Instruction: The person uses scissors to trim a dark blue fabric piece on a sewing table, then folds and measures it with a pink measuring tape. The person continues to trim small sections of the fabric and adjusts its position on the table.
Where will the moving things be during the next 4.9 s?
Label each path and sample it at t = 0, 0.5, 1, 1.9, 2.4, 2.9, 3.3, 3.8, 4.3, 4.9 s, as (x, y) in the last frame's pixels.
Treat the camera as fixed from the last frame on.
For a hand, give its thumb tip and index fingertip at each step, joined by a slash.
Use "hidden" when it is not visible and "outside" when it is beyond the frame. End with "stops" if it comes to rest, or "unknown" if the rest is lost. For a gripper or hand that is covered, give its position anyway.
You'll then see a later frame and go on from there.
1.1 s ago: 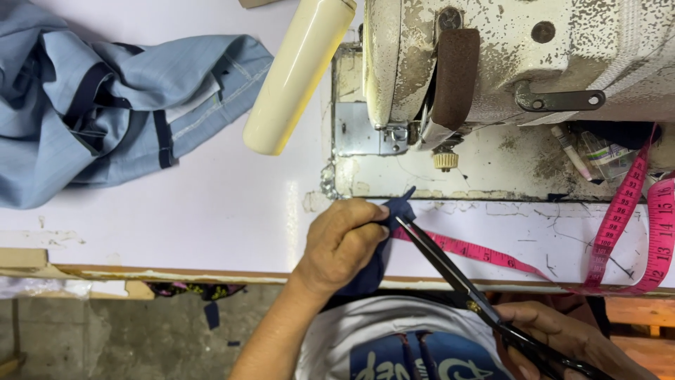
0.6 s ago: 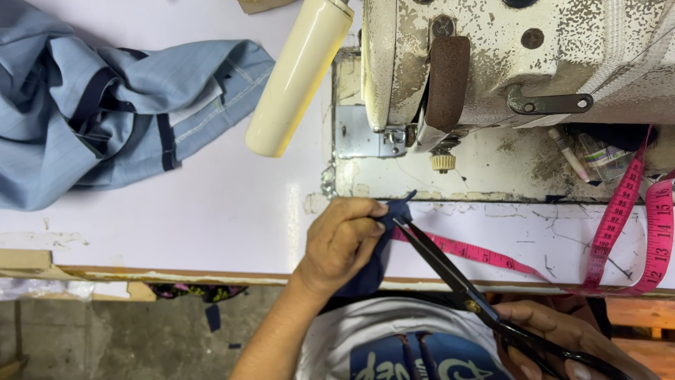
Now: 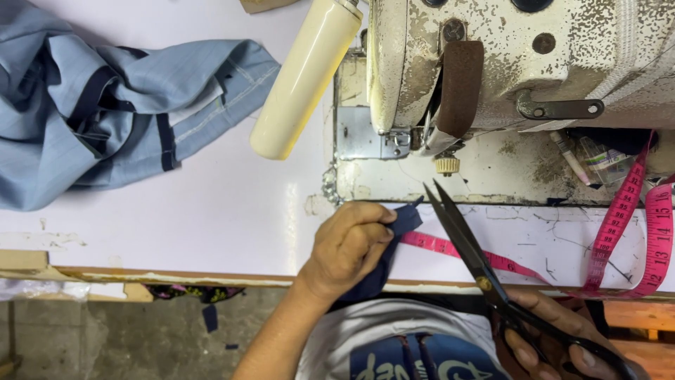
black tailor's scissors: (488, 287) (478, 309) (475, 307) (463, 289) (505, 232) (515, 184) (514, 178) stops
dark blue fabric piece: (384, 258) (384, 253) (383, 254) (387, 260) (391, 261) (411, 264) (415, 260) (405, 248) (407, 241) (418, 238)
left hand: (388, 226)/(380, 235) (384, 221)/(378, 230) (384, 222)/(379, 228) (385, 221)/(385, 228) (395, 226)/(391, 237) (410, 238)/(402, 239) (413, 235)/(406, 234) (401, 213)/(389, 195) (392, 243)/(381, 226) (416, 213)/(416, 200)
right hand: (572, 337)/(490, 288) (542, 353)/(484, 316) (563, 354)/(495, 310) (547, 342)/(474, 297) (522, 305)/(523, 236) (510, 242)/(500, 208) (450, 221)/(449, 218) (434, 227)/(430, 206) (436, 210)/(434, 211) (427, 220)/(425, 216)

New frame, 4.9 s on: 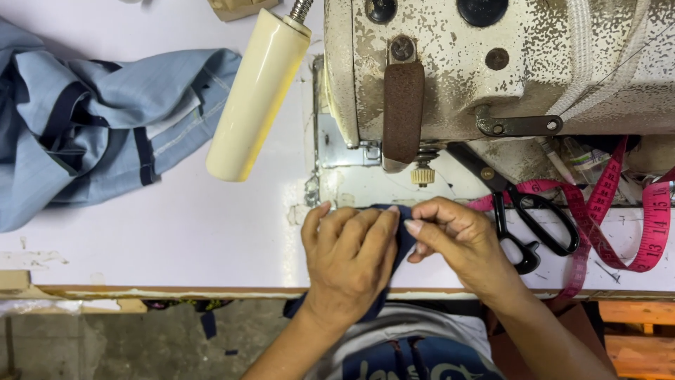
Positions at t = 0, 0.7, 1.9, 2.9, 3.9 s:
black tailor's scissors: (496, 182) (496, 182) (499, 186) (460, 282) (442, 277)
dark blue fabric piece: (400, 247) (382, 261) (392, 262) (381, 250) (379, 249)
left hand: (395, 223)/(393, 210) (375, 221)/(373, 215) (352, 226)/(356, 229) (358, 204)/(354, 196) (361, 200)/(362, 197)
right hand: (410, 227)/(408, 223) (395, 235)/(398, 221) (520, 253)/(526, 238) (503, 296)/(470, 291) (492, 331)/(450, 281)

